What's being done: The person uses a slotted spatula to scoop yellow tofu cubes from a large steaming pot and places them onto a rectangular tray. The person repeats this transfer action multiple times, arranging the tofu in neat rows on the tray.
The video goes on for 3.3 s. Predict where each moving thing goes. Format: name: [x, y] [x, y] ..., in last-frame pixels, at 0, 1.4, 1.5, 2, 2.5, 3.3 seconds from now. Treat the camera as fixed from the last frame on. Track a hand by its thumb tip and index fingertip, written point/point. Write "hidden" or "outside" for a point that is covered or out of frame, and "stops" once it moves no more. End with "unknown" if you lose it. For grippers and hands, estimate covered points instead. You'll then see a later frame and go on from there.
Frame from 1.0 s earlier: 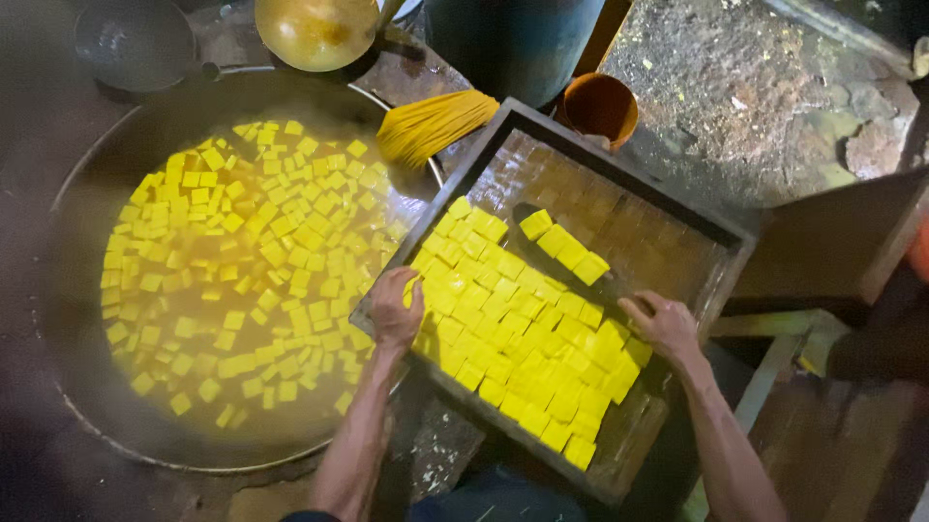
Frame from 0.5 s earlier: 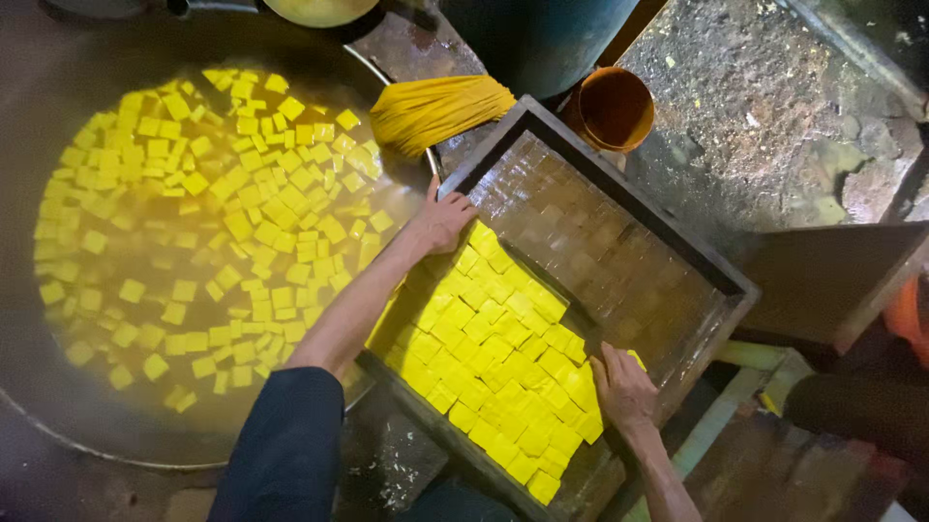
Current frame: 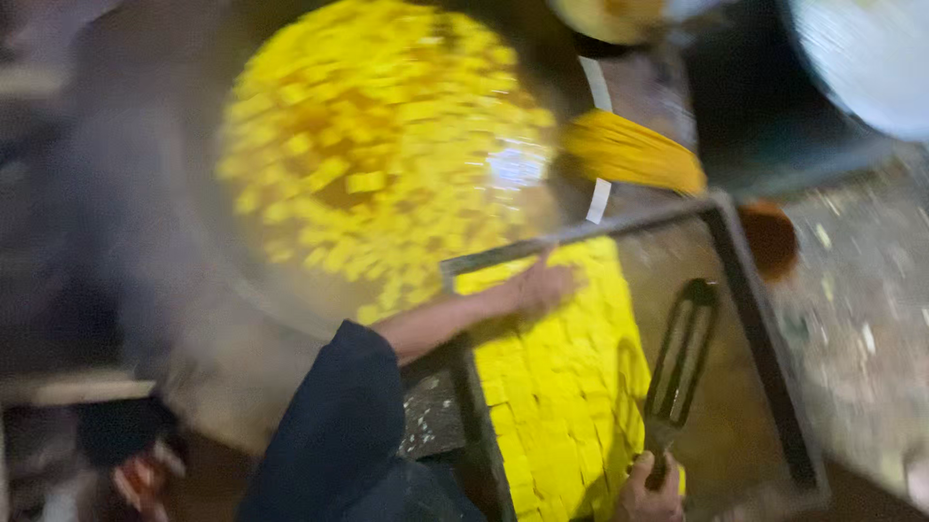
slotted spatula: [679, 370] [338, 162] [336, 158] [378, 218] [376, 203] [323, 156]
row of yellow tofu cubes: hidden hidden hidden hidden [372, 173] [309, 114]
left hand: [564, 292]/[593, 285] [343, 324]/[343, 316] [341, 326]/[344, 314] [336, 324]/[337, 315] [335, 322]/[334, 314] [327, 318]/[326, 312]
right hand: [643, 451]/[653, 443] [352, 176]/[367, 186] [353, 194]/[366, 201] [383, 240]/[392, 256] [381, 243]/[391, 249] [349, 202]/[355, 205]

